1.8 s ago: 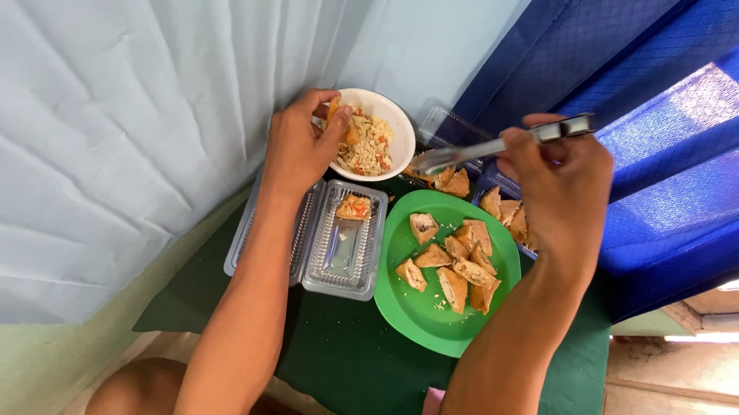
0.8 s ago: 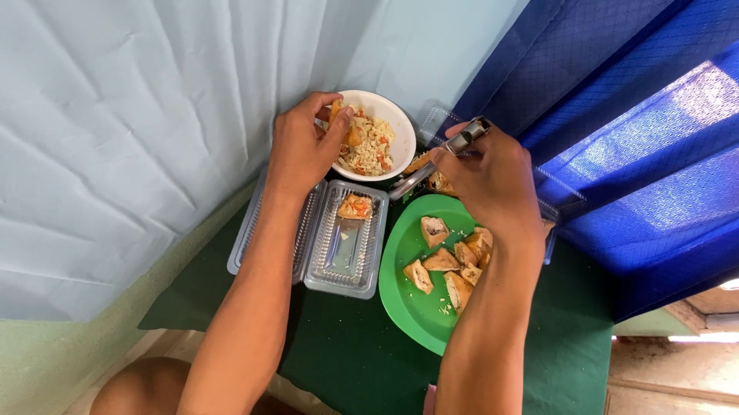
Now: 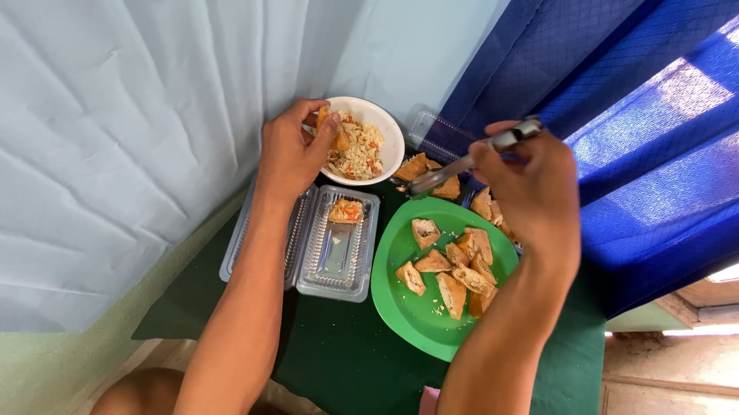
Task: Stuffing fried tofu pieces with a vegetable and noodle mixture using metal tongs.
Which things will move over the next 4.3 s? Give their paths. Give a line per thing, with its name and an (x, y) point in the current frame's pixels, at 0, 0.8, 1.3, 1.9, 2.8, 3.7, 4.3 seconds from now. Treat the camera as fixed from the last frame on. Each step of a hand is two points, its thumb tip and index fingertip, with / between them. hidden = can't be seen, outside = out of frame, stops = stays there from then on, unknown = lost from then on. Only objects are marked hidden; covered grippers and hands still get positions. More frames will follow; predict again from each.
metal tongs: (473, 159) (406, 131) (426, 112) (388, 133) (426, 132) (383, 124) (400, 128)
fried tofu piece: (334, 130) (332, 126) (327, 127) (323, 128) (320, 125) (321, 125) (317, 120)
left hand: (332, 117)/(328, 109) (330, 114)/(324, 104) (325, 116)/(320, 108) (322, 112)/(319, 105) (317, 107)/(314, 103) (316, 107)/(314, 105) (303, 100)/(311, 105)
right hand: (480, 155)/(486, 137) (413, 122)/(430, 116) (443, 99)/(456, 96) (389, 123)/(405, 108) (432, 118)/(445, 109) (387, 112)/(400, 104) (414, 115)/(425, 100)

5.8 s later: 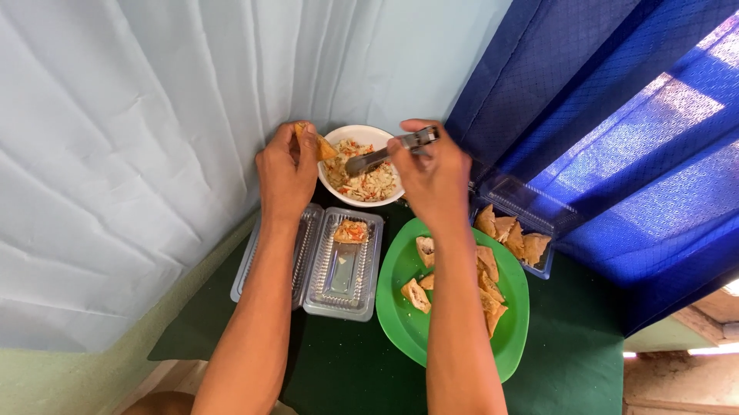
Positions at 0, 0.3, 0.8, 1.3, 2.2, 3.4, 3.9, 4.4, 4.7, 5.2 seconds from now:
metal tongs: (391, 151) (399, 151) (398, 151) (403, 156) (426, 144) (420, 145) (422, 144) (415, 145) (419, 148) (436, 139)
fried tofu piece: (319, 144) (335, 157) (326, 153) (328, 155) (332, 146) (330, 142) (332, 143) (331, 144) (335, 145) (348, 154)
left hand: (306, 127)/(312, 134) (328, 138)/(336, 141) (313, 131)/(319, 158) (319, 132)/(321, 152) (336, 156)/(325, 131) (328, 151)/(320, 123) (326, 151)/(321, 122) (324, 153)/(323, 123) (326, 155)/(325, 124) (341, 167)/(340, 133)
right hand: (393, 145)/(401, 126) (407, 145)/(416, 135) (405, 144)/(412, 130) (410, 147)/(418, 129) (437, 137)/(449, 120) (429, 136)/(439, 125) (431, 134)/(442, 124) (427, 137)/(441, 128) (429, 140)/(439, 132) (456, 127)/(471, 112)

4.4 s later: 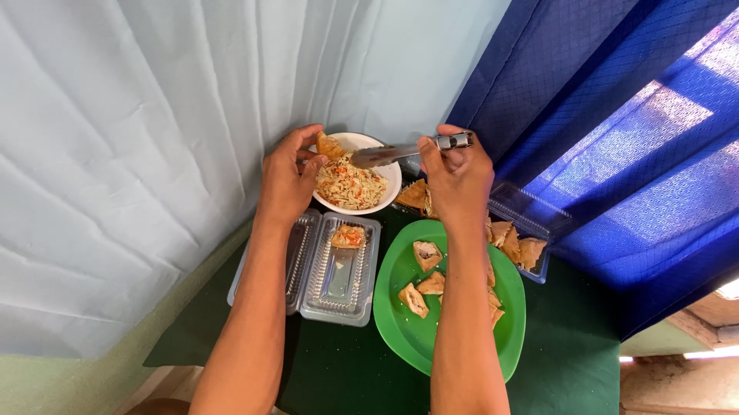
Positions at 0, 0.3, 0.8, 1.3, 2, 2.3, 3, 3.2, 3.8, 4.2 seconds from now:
metal tongs: (411, 149) (415, 152) (432, 143) (429, 142) (429, 156) (444, 147) (444, 139) (432, 153) (435, 136) (421, 139)
fried tofu piece: (329, 148) (333, 149) (346, 158) (344, 160) (342, 157) (342, 160) (339, 159) (333, 156) (337, 161) (337, 163)
left hand: (323, 157)/(321, 127) (325, 159)/(324, 128) (339, 170)/(338, 138) (333, 174)/(333, 143) (335, 171)/(329, 140) (339, 172)/(333, 141) (331, 173)/(327, 142) (326, 168)/(319, 140) (331, 174)/(327, 143) (330, 175)/(326, 144)
right hand: (423, 141)/(437, 132) (425, 144)/(434, 136) (451, 131)/(466, 117) (455, 131)/(472, 120) (435, 147)/(445, 135) (459, 136)/(471, 125) (461, 126)/(475, 116) (437, 143)/(452, 131) (457, 125)/(470, 111) (440, 129)/(455, 112)

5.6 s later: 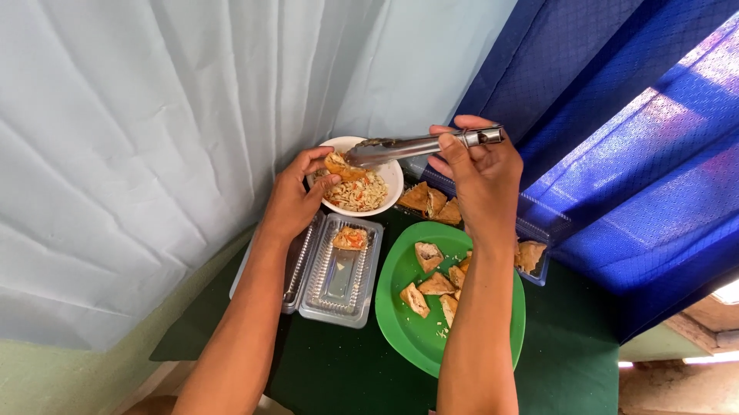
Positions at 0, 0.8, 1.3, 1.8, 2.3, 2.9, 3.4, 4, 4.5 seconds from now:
metal tongs: (424, 145) (430, 155) (418, 155) (435, 141) (421, 150) (438, 152) (428, 162) (432, 145) (415, 149)
right hand: (444, 133)/(457, 121) (445, 142)/(457, 134) (428, 144)/(439, 138) (454, 132)/(471, 118) (434, 141)/(450, 125) (454, 136)/(468, 127) (435, 150)/(447, 138) (447, 129)/(465, 113) (424, 141)/(440, 124)

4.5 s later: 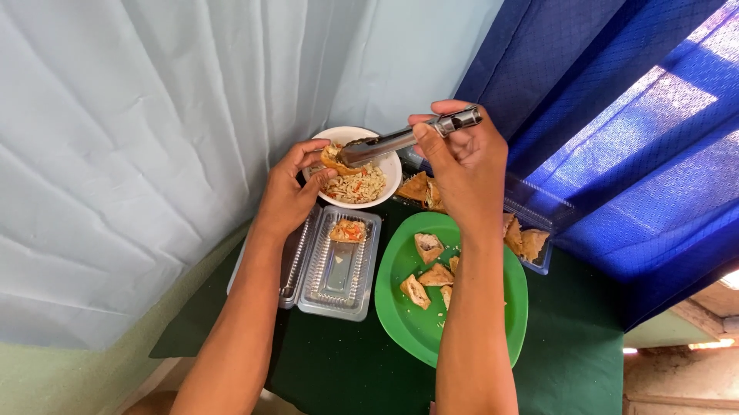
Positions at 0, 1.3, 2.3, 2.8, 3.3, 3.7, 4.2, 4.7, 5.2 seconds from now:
metal tongs: (409, 136) (425, 151) (426, 150) (430, 133) (426, 138) (424, 138) (424, 131) (413, 132) (409, 134)
left hand: (336, 171)/(331, 144) (331, 162)/(320, 139) (331, 165)/(321, 139) (336, 175)/(330, 146) (338, 173)/(327, 148) (334, 172)/(321, 152) stops
right hand: (417, 127)/(434, 109) (435, 135)/(448, 123) (434, 138)/(444, 123) (447, 118)/(464, 103) (445, 122)/(462, 108) (439, 124)/(457, 106) (444, 114)/(462, 105) (427, 121)/(445, 105) (421, 125)/(436, 105)

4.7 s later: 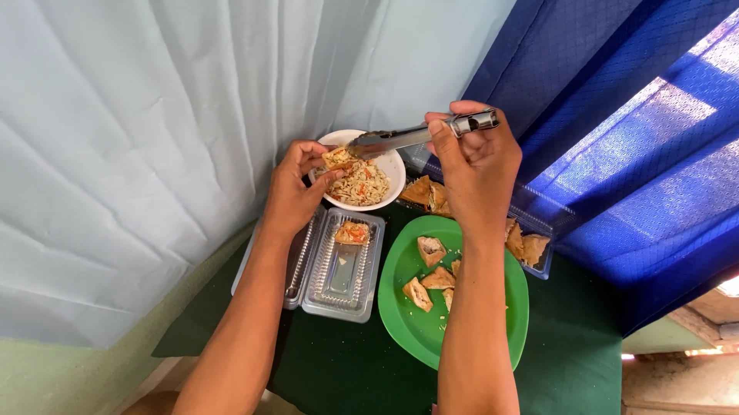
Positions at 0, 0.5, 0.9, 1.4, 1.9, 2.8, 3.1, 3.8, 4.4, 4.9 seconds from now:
metal tongs: (421, 134) (417, 136) (410, 135) (438, 145) (426, 151) (444, 145) (423, 153) (438, 135) (449, 135) (427, 149)
right hand: (436, 123)/(453, 108) (429, 126)/(445, 107) (420, 124)/(440, 110) (446, 131)/(462, 118) (431, 141)/(442, 129) (455, 130)/(472, 118) (431, 142)/(443, 127) (450, 124)/(469, 105) (462, 119)/(483, 107) (430, 138)/(443, 123)

